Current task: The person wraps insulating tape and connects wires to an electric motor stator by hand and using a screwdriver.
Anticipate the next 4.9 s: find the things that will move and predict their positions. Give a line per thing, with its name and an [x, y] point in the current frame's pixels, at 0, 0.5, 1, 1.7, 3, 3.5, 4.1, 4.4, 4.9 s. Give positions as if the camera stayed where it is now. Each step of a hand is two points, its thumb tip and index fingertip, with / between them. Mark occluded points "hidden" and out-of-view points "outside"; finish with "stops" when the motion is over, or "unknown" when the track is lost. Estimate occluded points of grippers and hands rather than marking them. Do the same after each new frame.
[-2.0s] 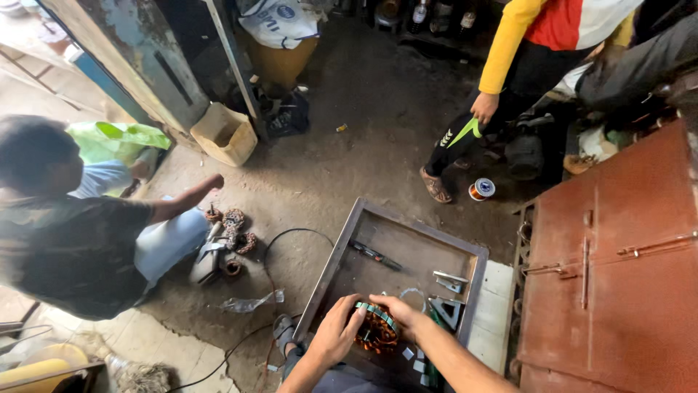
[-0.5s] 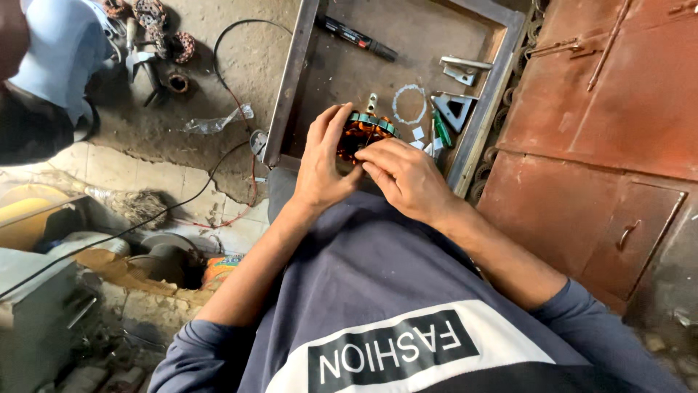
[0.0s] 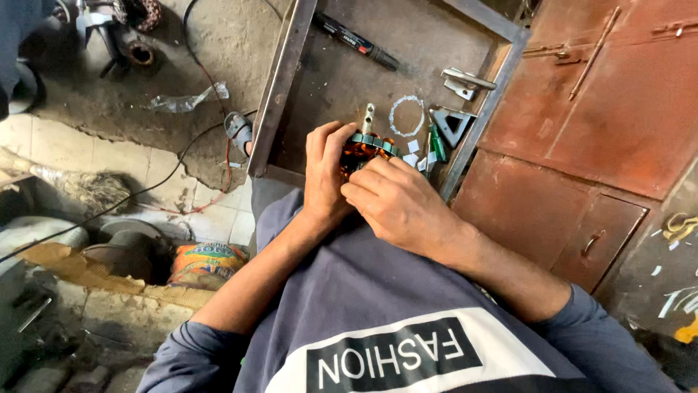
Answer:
copper-wound motor stator with shaft: [368, 154] [371, 156] [370, 139] [376, 144] [387, 162] [393, 177] [426, 169] [418, 170] [407, 154]
left hand: [366, 166]/[352, 126] [367, 175]/[351, 146] [368, 159]/[347, 128] [376, 154]/[363, 127] [381, 166]/[385, 140] [407, 178]/[412, 148] [435, 168]/[436, 144] [425, 176]/[411, 148] [409, 167]/[412, 130]
right hand: [356, 207]/[347, 193] [357, 222]/[340, 205] [353, 200]/[336, 186] [400, 115]/[387, 120] [458, 220]/[462, 215] [425, 174]/[427, 166] [452, 154]/[451, 147] [437, 157]/[435, 146] [433, 177]/[437, 160]

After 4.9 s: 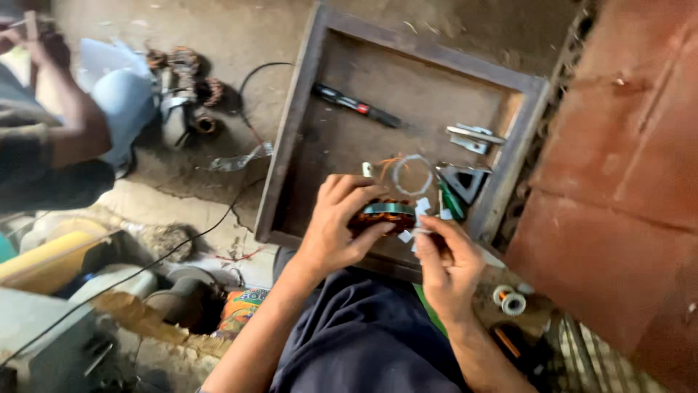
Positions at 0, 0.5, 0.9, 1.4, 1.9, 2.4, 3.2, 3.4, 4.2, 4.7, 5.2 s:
copper-wound motor stator with shaft: [382, 215] [394, 208] [394, 206] [398, 195] [398, 193] [392, 188] [391, 183] [389, 181] [384, 181] stops
small white insulating paper piece: [420, 230] [399, 228] [403, 226] [421, 225] [417, 216] [411, 207] [410, 204] [412, 206] hidden hidden hidden
left hand: [387, 228]/[384, 192] [386, 217]/[380, 207] [379, 216]/[384, 207] [396, 214]/[399, 202] [399, 216]/[400, 202] [399, 209]/[398, 199] [399, 206]/[390, 203] [398, 207]/[388, 198] [392, 183]/[381, 170] [381, 188]/[377, 173] [381, 194]/[378, 172]
right hand: [420, 237]/[423, 218] [401, 234]/[404, 215] [402, 230]/[409, 212] [430, 223]/[432, 220] [427, 216]/[427, 216] [416, 208]/[420, 208] [415, 210]/[411, 199] [412, 218]/[412, 205] [403, 201]/[417, 188] [398, 207]/[409, 196] [395, 209]/[406, 195]

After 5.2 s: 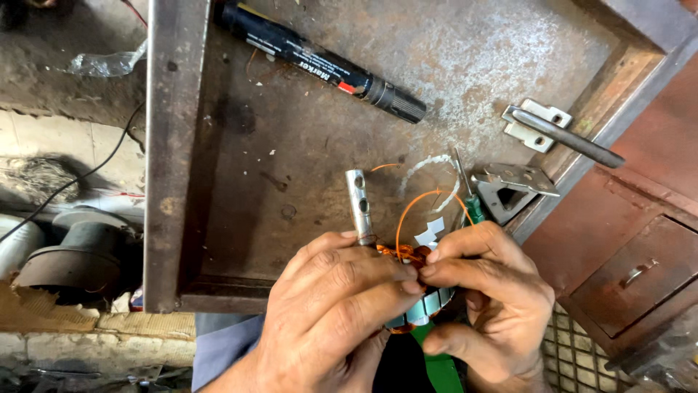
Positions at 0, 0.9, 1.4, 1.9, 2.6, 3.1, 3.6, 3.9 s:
copper-wound motor stator with shaft: [406, 279] [400, 302] [400, 313] [427, 301] [412, 266] [409, 266] [415, 269] [416, 275]
small white insulating paper piece: hidden hidden [471, 251] [503, 322] [466, 302] [454, 306] [450, 306] [480, 312]
left hand: [401, 310]/[408, 295] [390, 323]/[397, 283] [382, 316]/[390, 304] [427, 339]/[436, 343] [423, 317]/[426, 328] [425, 313]/[425, 328] [428, 308]/[415, 331] [429, 309]/[416, 334]
right hand: [431, 345]/[434, 272] [463, 260]/[451, 230] [482, 263]/[489, 257] [520, 326]/[537, 311] [493, 279]/[473, 282] [468, 276]/[453, 288] [485, 335]/[458, 305] [487, 307]/[503, 307]

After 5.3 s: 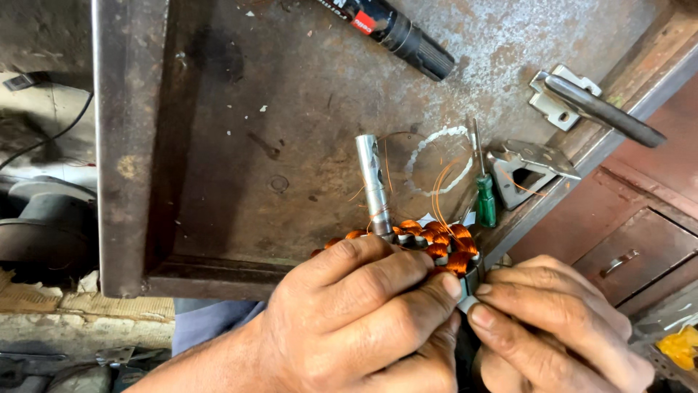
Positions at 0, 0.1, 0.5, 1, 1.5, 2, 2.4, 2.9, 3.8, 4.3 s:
copper-wound motor stator with shaft: [420, 251] [421, 249] [432, 251] [416, 242] [455, 286] [426, 283] [432, 274] [422, 275] [433, 274] [436, 269]
small white insulating paper piece: hidden hidden hidden hidden hidden hidden [504, 296] [458, 302] [463, 300] [466, 299]
left hand: [428, 300]/[432, 315] [427, 304]/[439, 304] [461, 306]/[456, 316] [461, 316]/[474, 289] [466, 310]/[438, 261] [434, 313]/[437, 258] [417, 288]/[444, 303] [429, 315]/[439, 315] [436, 300]/[439, 320] [443, 322]/[455, 320]
right hand: [462, 309]/[480, 303] [470, 320]/[482, 304] [479, 303]/[490, 284] [474, 279]/[491, 257] [462, 260]/[464, 243] [439, 259]/[454, 222] [506, 278]/[524, 274] [472, 293]/[491, 291] [528, 283]/[548, 273] [476, 291]/[494, 300]

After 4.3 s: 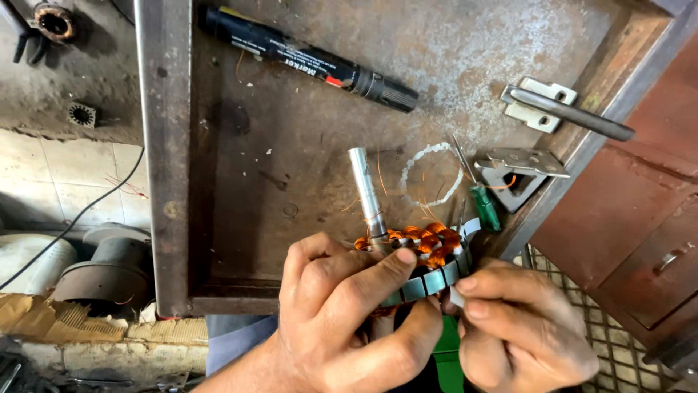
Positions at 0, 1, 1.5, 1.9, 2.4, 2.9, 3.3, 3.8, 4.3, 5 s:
copper-wound motor stator with shaft: [412, 267] [406, 254] [410, 252] [404, 250] [402, 245] [399, 245] [399, 248] [404, 255] [416, 303] [390, 275]
small white insulating paper piece: [457, 296] [455, 300] [491, 309] [470, 296] [475, 300] [468, 295] [466, 291] [450, 292] hidden hidden
left hand: [425, 315]/[427, 310] [426, 306]/[425, 307] [425, 295]/[430, 305] [420, 291]/[436, 298] [420, 276]/[441, 292] [420, 279]/[436, 295] [421, 279]/[414, 305] [427, 282]/[402, 314] [409, 332]/[430, 347] [370, 303]/[392, 290]
right hand: [467, 288]/[481, 295] [458, 296]/[468, 284] [474, 300]/[515, 298] [448, 290]/[493, 309] [453, 277]/[504, 302] [451, 314]/[477, 302] [448, 319]/[465, 297] [452, 282]/[472, 263] [440, 287]/[448, 253] [423, 251]/[428, 224]

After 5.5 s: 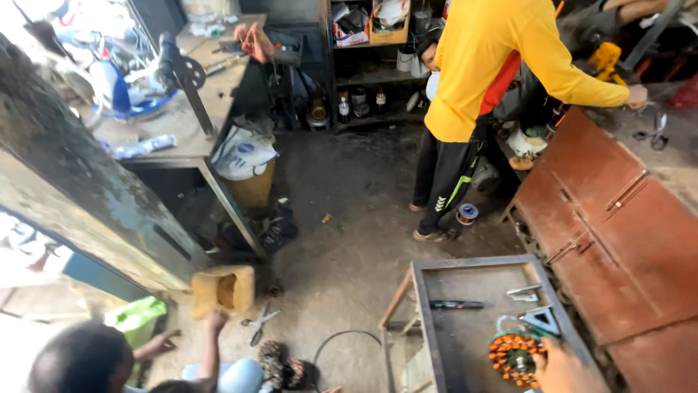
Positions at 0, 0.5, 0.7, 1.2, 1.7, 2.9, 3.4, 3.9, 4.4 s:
copper-wound motor stator with shaft: [517, 358] [490, 350] hidden hidden hidden hidden hidden hidden hidden
folded banknotes: hidden hidden hidden hidden hidden outside outside outside [316, 8]
left hand: [347, 381]/[351, 365] [258, 280]/[261, 270] [277, 239]/[279, 232] [315, 160]/[316, 155] [331, 52]/[333, 48] outside outside outside [311, 14]/[309, 16]
right hand: [535, 356]/[541, 336] [488, 316]/[520, 303] [433, 279]/[452, 269] [391, 178]/[397, 179] [368, 121]/[372, 125] outside [339, 1]/outside outside [324, 9]/[316, 8]

